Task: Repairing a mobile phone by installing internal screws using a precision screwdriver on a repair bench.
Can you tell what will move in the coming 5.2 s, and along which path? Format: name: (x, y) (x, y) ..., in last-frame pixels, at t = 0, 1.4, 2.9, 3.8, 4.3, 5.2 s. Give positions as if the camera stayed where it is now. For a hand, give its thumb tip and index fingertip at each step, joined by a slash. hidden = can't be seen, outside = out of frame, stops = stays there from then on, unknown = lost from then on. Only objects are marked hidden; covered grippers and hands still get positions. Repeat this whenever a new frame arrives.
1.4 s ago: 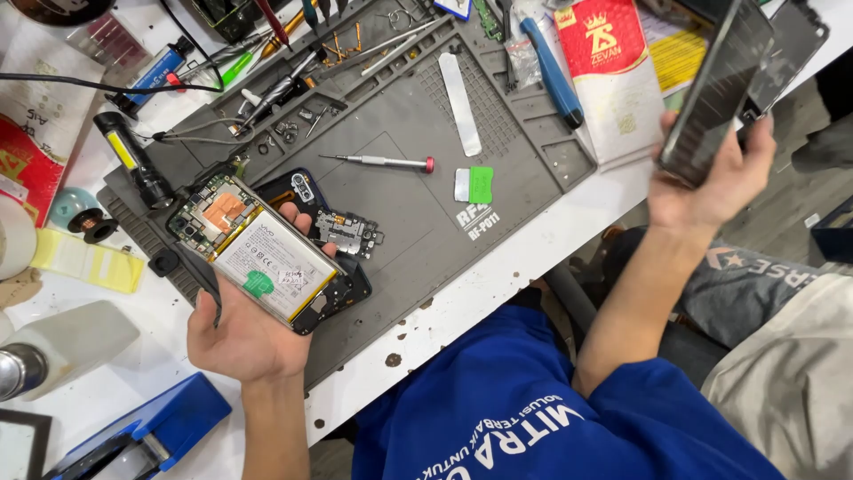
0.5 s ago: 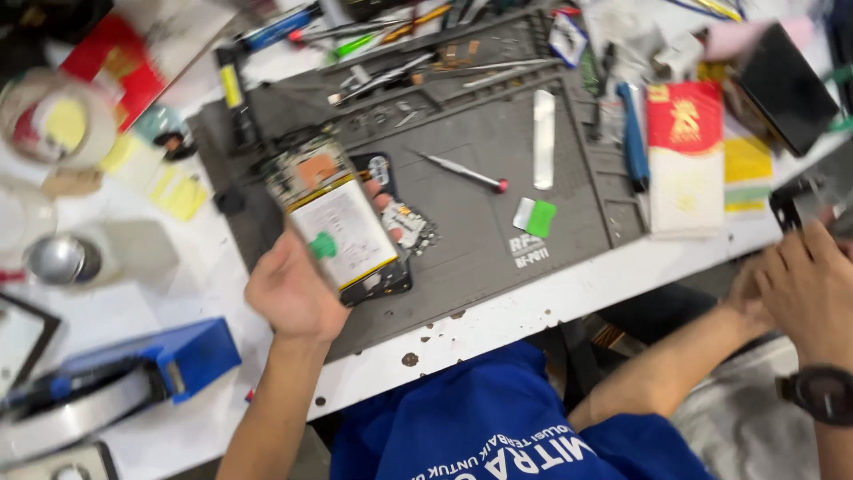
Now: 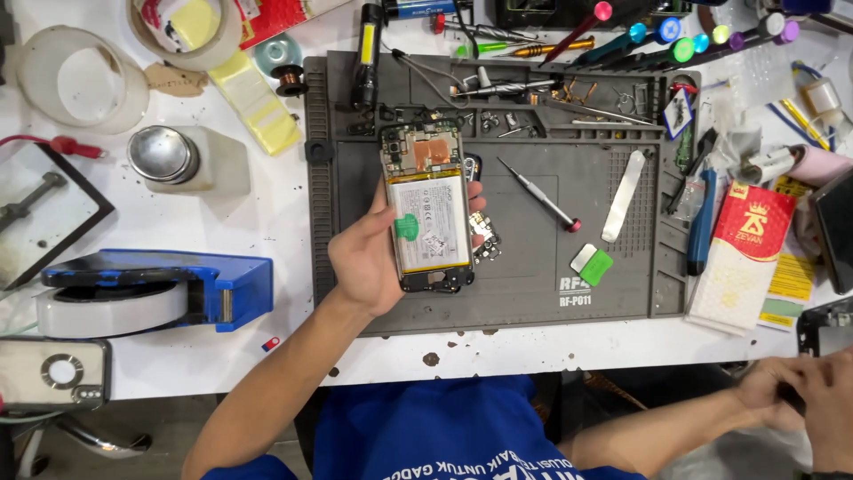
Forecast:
opened phone with exposed battery: (428, 204) (443, 221) (455, 225) (464, 233) (473, 226) (476, 227)
left hand: (397, 211)/(432, 156) (415, 192)/(429, 230) (467, 243)/(460, 200) (476, 256)/(471, 218) (479, 274)/(477, 236) (482, 267)/(477, 232)
right hand: (838, 402)/outside (613, 273)/(626, 239) (479, 218)/(483, 172) (482, 214)/(490, 165) (498, 206)/(509, 158) (496, 208)/(502, 157)

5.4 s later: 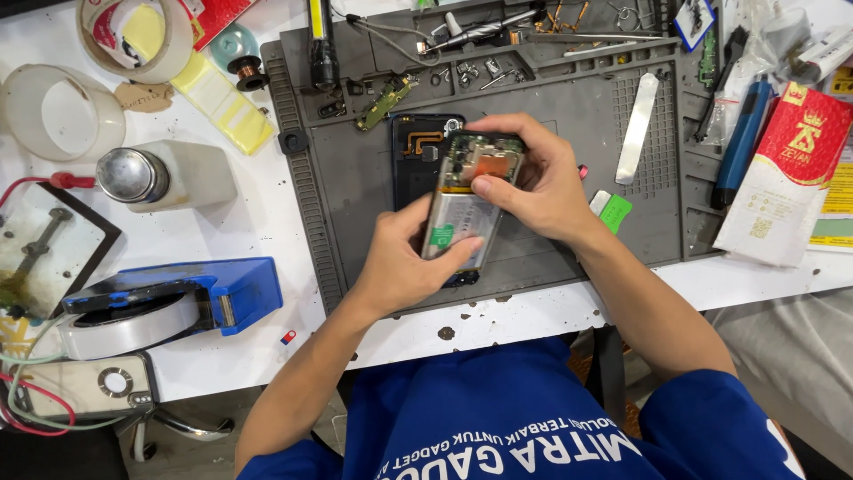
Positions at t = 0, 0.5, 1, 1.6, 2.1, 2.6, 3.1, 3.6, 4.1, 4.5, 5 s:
opened phone with exposed battery: (471, 203) (476, 202) (489, 218) (490, 207) stops
left hand: (476, 241)/(469, 204) (478, 243)/(471, 201) (452, 222)/(459, 212) (449, 205)/(454, 197) (447, 204)/(452, 197) (448, 206)/(453, 199) stops
right hand: (470, 178)/(472, 118) (462, 194)/(483, 116) (479, 193)/(500, 125) (480, 175)/(520, 131) (478, 175)/(522, 134) stops

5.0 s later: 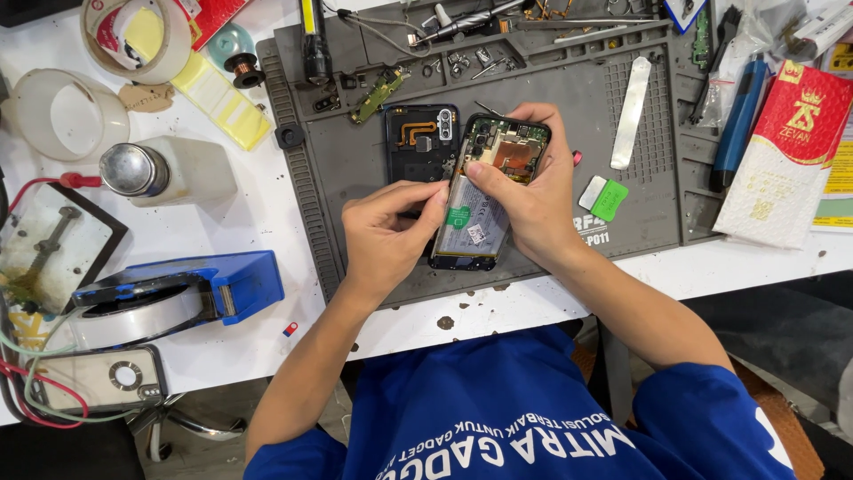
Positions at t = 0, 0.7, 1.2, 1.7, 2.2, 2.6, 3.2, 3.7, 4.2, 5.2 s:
opened phone with exposed battery: (486, 191) (487, 191) (487, 191) (538, 196) (508, 190) (505, 166) (534, 166) (531, 182) (544, 174) (449, 150)
left hand: (445, 194)/(447, 183) (446, 195)/(448, 183) (445, 194)/(447, 185) (447, 192)/(455, 184) (457, 230)/(476, 192) (494, 262)/(488, 183) (464, 216)/(470, 201) (473, 217)/(479, 214) (476, 220)/(482, 211) (430, 199)/(444, 145)
right hand: (473, 164)/(516, 122) (472, 164)/(515, 121) (471, 164)/(514, 120) (547, 159)/(499, 94) (511, 148)/(505, 88) (505, 113)/(489, 69) (549, 116)/(471, 69) (543, 144)/(495, 68) (576, 123)/(486, 94) (460, 166)/(464, 114)

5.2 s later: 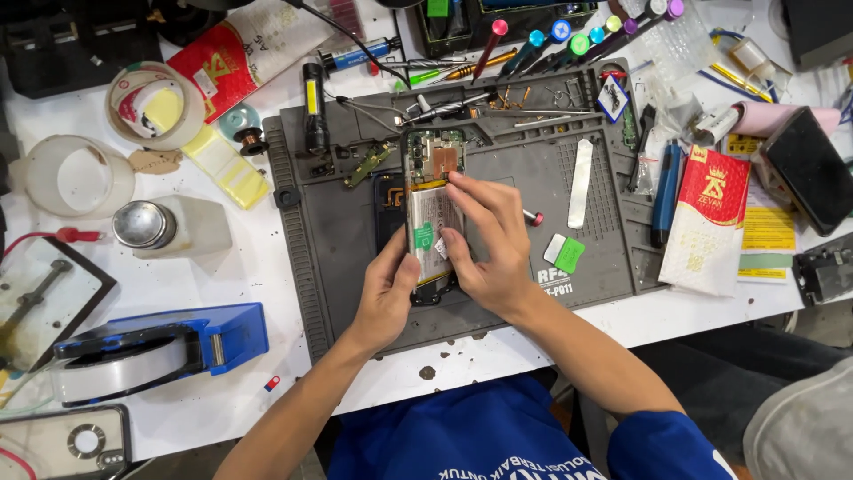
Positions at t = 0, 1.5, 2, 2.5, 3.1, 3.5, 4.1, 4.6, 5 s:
opened phone with exposed battery: (433, 213) (452, 205) (450, 204) (439, 214) (450, 204) (452, 202) (455, 202) stops
left hand: (417, 255)/(428, 209) (439, 251)/(420, 198) (441, 257)/(422, 205) (431, 253)/(412, 209) (423, 246)/(418, 215) (422, 245)/(424, 219) (425, 245)/(434, 229) (426, 245)/(435, 230) (426, 247)/(436, 236)
right hand: (443, 227)/(446, 185) (489, 214)/(463, 169) (492, 199)/(457, 160) (483, 201)/(448, 172) (501, 187)/(444, 179) (499, 181)/(445, 185) (499, 181)/(441, 189) (502, 189)/(442, 192) (498, 197)/(436, 193)

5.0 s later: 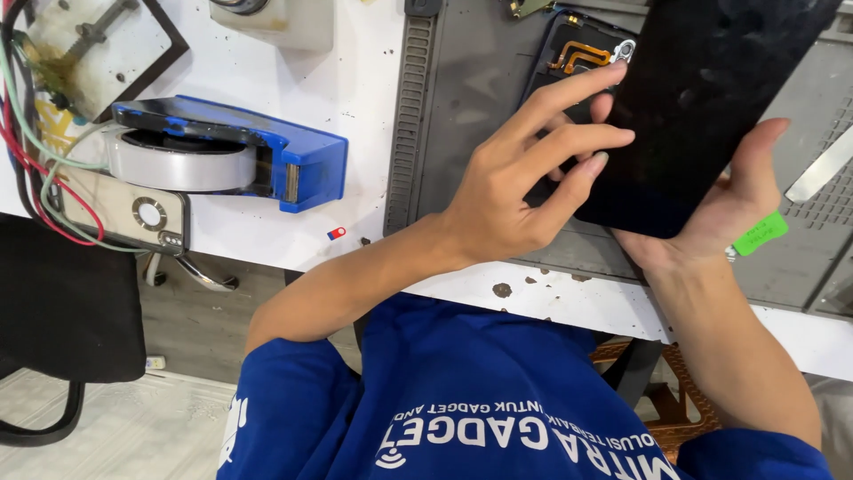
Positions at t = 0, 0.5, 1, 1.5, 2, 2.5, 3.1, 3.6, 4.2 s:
opened phone with exposed battery: (700, 100) (677, 99) (605, 117) (598, 135) (597, 135) (591, 135) (591, 141) (585, 138) (584, 132)
left hand: (597, 154)/(627, 145) (615, 189)/(636, 98) (604, 205)/(583, 97) (611, 183)/(591, 112) (605, 194)/(592, 113) (599, 206)/(584, 116) (599, 216)/(587, 123) (599, 207)/(585, 111) (599, 206)/(577, 114)
right hand: (778, 120)/(649, 72) (725, 134)/(674, 73) (659, 123)/(692, 91) (635, 130)/(642, 117) (641, 123)/(649, 112) (637, 118)/(636, 112) (639, 116)/(637, 118) (640, 118)/(632, 123) (626, 111)/(626, 114)

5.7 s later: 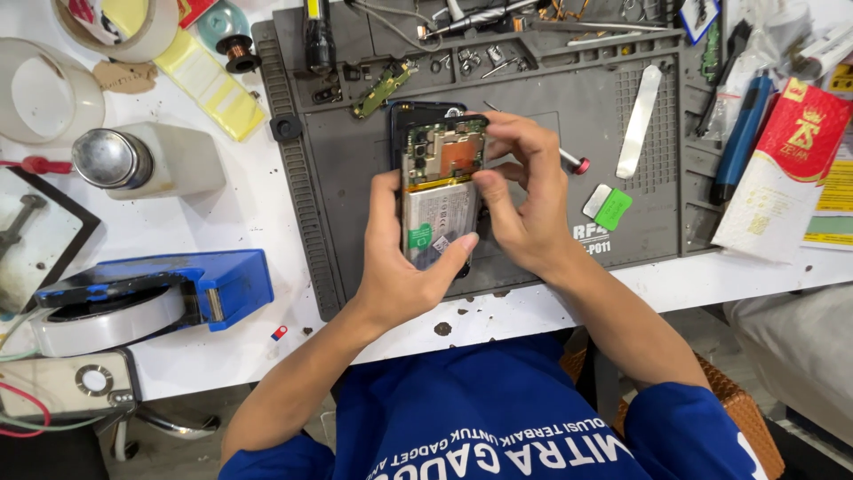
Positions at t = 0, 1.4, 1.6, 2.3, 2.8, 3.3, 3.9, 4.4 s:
opened phone with exposed battery: (443, 191) (558, 213) (553, 230) (540, 236) (502, 198) (489, 199) stops
dark phone back cover: (404, 140) (377, 177) (375, 174) (369, 184) (373, 195) (359, 180) (356, 189) (356, 189)
black and silver motherboard cover plate: hidden (406, 185) (403, 187) (402, 186) (402, 185) hidden hidden (403, 202)
silver precision screwdriver with red cap: (560, 152) (560, 152) (560, 152) (538, 132) (537, 93) stops
left hand: (468, 235)/(430, 178) (425, 218)/(371, 181) (428, 223)/(357, 172) (472, 122)/(461, 120) (426, 213)/(408, 162) (440, 235)/(432, 181) (445, 229)/(440, 189) (422, 238)/(409, 179)
right hand: (480, 170)/(496, 126) (563, 269)/(585, 179) (563, 289)/(571, 196) (560, 285)/(543, 197) (532, 246)/(513, 161) (495, 234)/(483, 186) (481, 227)/(482, 188) (492, 228)/(485, 172)

